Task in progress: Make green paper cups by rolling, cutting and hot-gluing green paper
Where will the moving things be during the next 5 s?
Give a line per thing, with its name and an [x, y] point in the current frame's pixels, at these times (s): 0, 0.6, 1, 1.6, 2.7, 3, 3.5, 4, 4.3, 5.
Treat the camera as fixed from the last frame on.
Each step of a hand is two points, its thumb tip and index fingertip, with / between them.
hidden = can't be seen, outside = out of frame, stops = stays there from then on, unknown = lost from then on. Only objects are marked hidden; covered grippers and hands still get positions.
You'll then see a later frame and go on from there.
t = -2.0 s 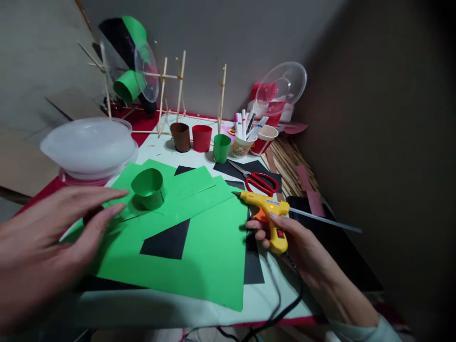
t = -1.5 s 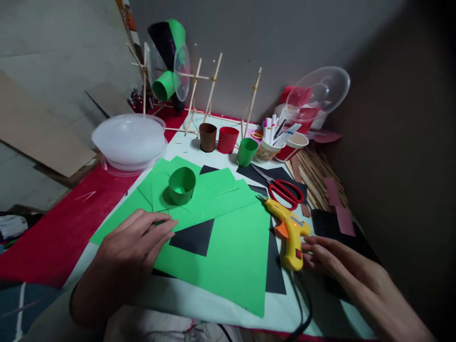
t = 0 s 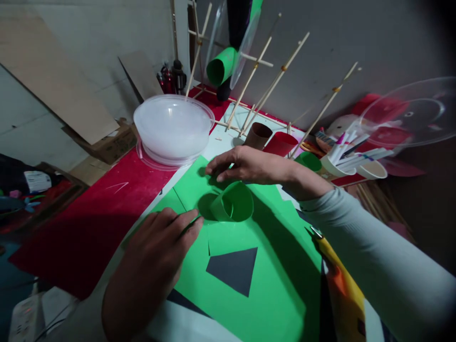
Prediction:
green paper cup with square base: [232, 203] [232, 203] [237, 212] [239, 220] [249, 218] [249, 213] [268, 227] [268, 224] [274, 218] [340, 239]
left hand: [174, 236]/[205, 222] [180, 242]/[202, 225] [180, 238]/[199, 222] [206, 210]/[197, 207] [212, 212]/[205, 212] [212, 210]/[198, 216] [224, 221]/[206, 223] [234, 225]/[212, 219] [231, 226]/[212, 204] [229, 226]/[223, 208]
right hand: [219, 181]/[207, 178] [217, 192]/[218, 190] [220, 187]/[221, 187] [227, 184]/[223, 182] [243, 218]/[242, 205] [251, 224]/[253, 206] [252, 254]/[243, 264] [262, 250]/[254, 256] [276, 250]/[265, 258] [318, 294]/[313, 297]

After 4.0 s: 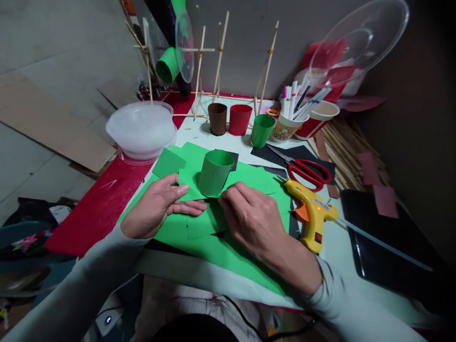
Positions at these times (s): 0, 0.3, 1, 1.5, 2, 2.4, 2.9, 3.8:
green paper cup with square base: [215, 174] [219, 168] [224, 156] [225, 153] [236, 163] [249, 180] [255, 189] [262, 204]
left hand: [197, 186]/[183, 187] [197, 188]/[185, 179] [187, 183]/[183, 174] [231, 179]/[223, 152] [237, 186]/[226, 165] [242, 194]/[232, 160] [249, 203]/[229, 170] [235, 199]/[231, 174]
right hand: [225, 199]/[223, 208] [233, 195]/[228, 204] [248, 205]/[235, 204] [246, 208]/[234, 204] [284, 189]/[308, 138] [249, 200]/[243, 163] [242, 216]/[257, 166] [257, 220]/[262, 182]

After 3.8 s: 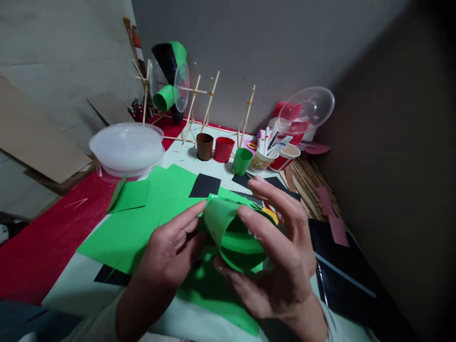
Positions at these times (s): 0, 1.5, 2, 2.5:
green paper cup with square base: [237, 233] [277, 194] [353, 198] [439, 183]
small folded green paper piece: [128, 195] [122, 197] [201, 206] [326, 219]
left hand: [213, 227]/[212, 201] [111, 184]/[107, 182] unknown
right hand: [229, 251]/[234, 216] [262, 198]/[313, 157] [335, 186]/[432, 141] [448, 173]/outside

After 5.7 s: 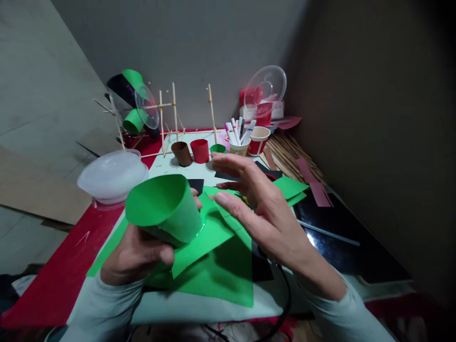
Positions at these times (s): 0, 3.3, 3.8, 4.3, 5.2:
green paper cup with square base: [167, 211] [180, 255] [206, 214] [211, 214] [186, 206]
left hand: [184, 239]/[184, 195] [167, 196]/[163, 208] [170, 193]/[178, 214] [180, 206]/[174, 231] unknown
right hand: [215, 195]/[213, 161] [214, 207]/[199, 192] [215, 190]/[210, 182] [212, 196]/[211, 182] [215, 193]/[215, 175]

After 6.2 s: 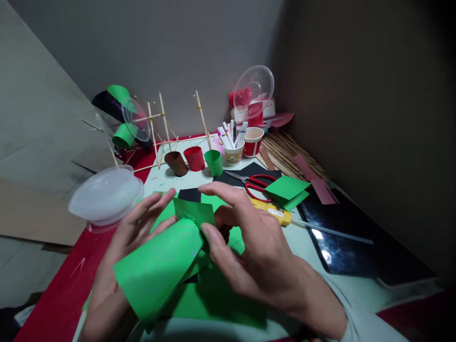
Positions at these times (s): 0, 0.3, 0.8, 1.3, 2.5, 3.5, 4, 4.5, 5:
green paper cup with square base: [161, 263] [149, 261] [151, 262] [170, 227] [164, 223] [161, 228] [160, 228] [167, 232] [176, 225]
right hand: [205, 230]/[196, 189] [198, 236]/[193, 182] [197, 237]/[191, 188] [209, 217]/[203, 190] [205, 212]/[201, 218] [202, 224]/[189, 214] [209, 222]/[196, 195] [171, 273]/[191, 190] [203, 208]/[199, 223]

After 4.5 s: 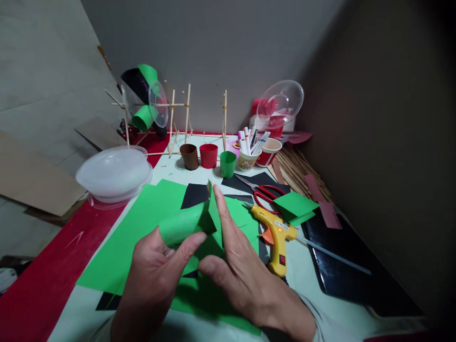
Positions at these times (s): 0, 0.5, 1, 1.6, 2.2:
green paper cup with square base: [187, 224] [196, 218] [228, 206] [226, 228] [216, 235]
left hand: [208, 228]/[204, 224] [213, 233]/[204, 256] [158, 224]/[141, 198] [184, 216]/[188, 215] [194, 215]/[196, 213]
right hand: [192, 266]/[214, 187] [226, 208]/[218, 222] [235, 196]/[237, 214] [237, 201]/[227, 208] [226, 205]/[218, 192]

